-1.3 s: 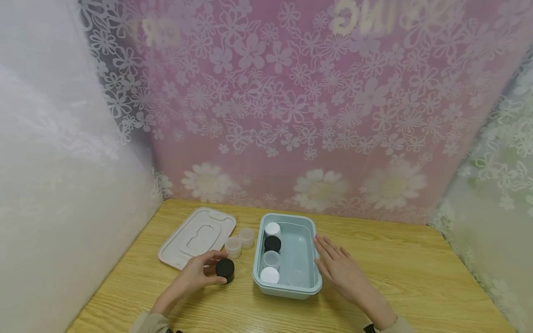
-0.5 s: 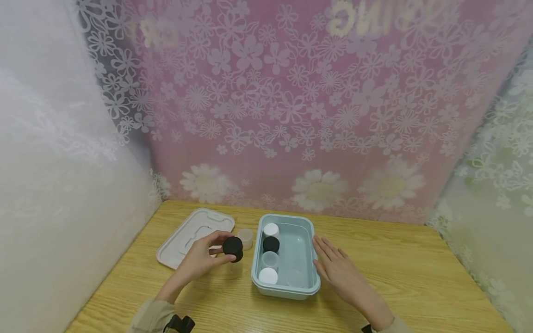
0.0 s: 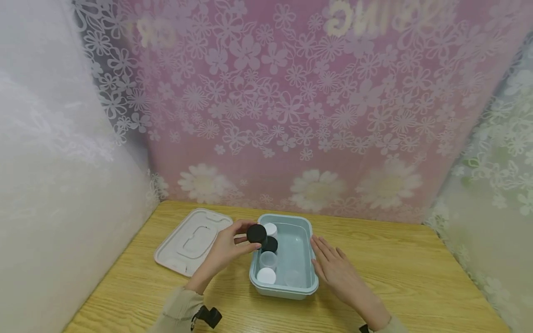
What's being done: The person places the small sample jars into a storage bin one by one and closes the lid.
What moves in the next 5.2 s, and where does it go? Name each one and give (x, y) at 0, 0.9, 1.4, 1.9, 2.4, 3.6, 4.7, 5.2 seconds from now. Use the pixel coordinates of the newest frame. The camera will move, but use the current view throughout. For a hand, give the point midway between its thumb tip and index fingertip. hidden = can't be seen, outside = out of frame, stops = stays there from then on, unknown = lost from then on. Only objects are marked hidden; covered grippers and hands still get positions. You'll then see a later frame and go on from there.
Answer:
black sample jar: (257, 234) (289, 248) (291, 254) (294, 259) stops
translucent sample jar: (230, 247) (230, 247) (230, 247) (230, 247) (230, 247) (230, 247) (229, 243) (239, 232)
left hand: (264, 234) (297, 248) (300, 254) (300, 259) (298, 249) (239, 226) (237, 241) (246, 231)

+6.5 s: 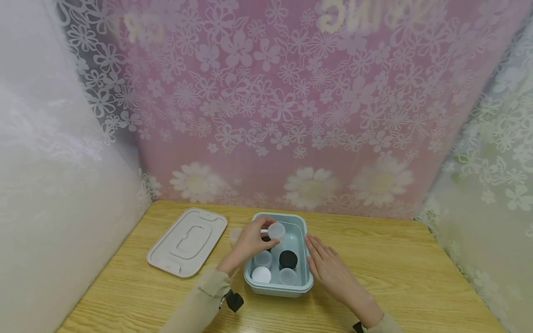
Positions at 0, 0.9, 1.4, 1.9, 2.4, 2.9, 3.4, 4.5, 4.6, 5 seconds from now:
translucent sample jar: (277, 232) (284, 238) (286, 240) (286, 245) stops
translucent sample jar: (236, 237) (236, 237) (236, 237) (236, 237) (236, 237) (236, 237) (236, 237) (238, 221) (240, 217) (258, 208)
left hand: (284, 232) (291, 236) (293, 238) (292, 242) (283, 226) (250, 216) (246, 229) (248, 218) (250, 215) (267, 207)

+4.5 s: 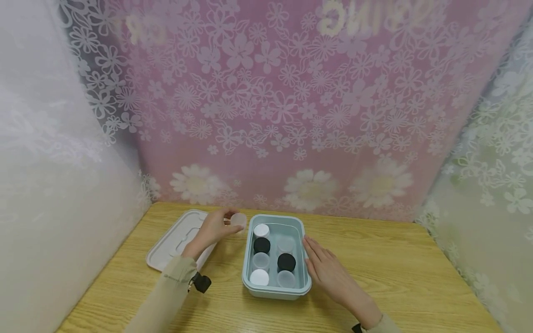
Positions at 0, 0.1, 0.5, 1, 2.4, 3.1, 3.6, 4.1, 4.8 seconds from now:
translucent sample jar: (238, 222) (241, 218) (258, 209) (283, 218) (287, 231) stops
left hand: (248, 219) (250, 216) (268, 209) (291, 217) (294, 231) (293, 233) (287, 219) (269, 217) (210, 219)
right hand: (309, 249) (309, 249) (309, 249) (309, 249) (309, 249) (310, 249) (309, 249) (311, 242) (248, 241)

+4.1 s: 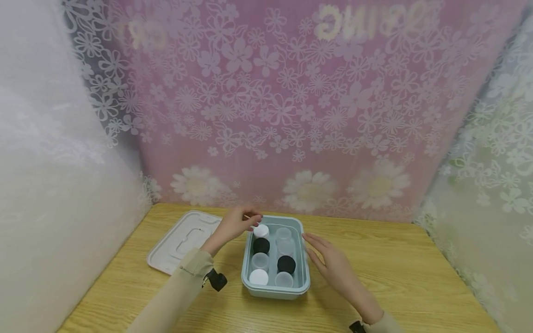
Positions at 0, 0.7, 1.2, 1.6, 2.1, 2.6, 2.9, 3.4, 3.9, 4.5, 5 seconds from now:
white storage bin lid: (187, 243) (187, 243) (187, 243) (187, 243) (186, 245) (182, 240) (192, 232) (220, 219) (252, 214) (273, 204) (281, 196)
left hand: (268, 218) (210, 220) (172, 227) (164, 235) (164, 242) (160, 237) (170, 230) (197, 217) (227, 214) (245, 207) (251, 205)
right hand: (309, 242) (247, 240) (211, 250) (217, 259) (213, 260) (210, 252) (224, 241) (258, 223) (290, 206) (308, 203) (316, 198)

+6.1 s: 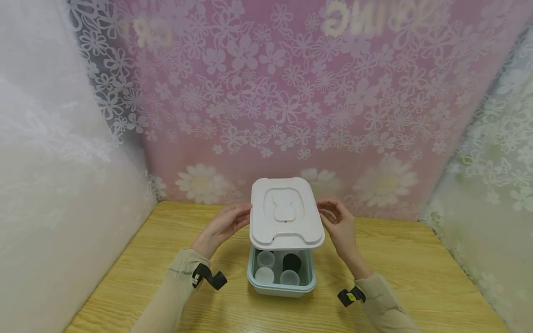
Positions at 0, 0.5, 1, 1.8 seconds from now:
white storage bin lid: (286, 213) (282, 222) (281, 236) (281, 250)
left hand: (257, 206) (258, 212) (259, 223) (258, 234)
right hand: (323, 207) (322, 217) (319, 230) (317, 241)

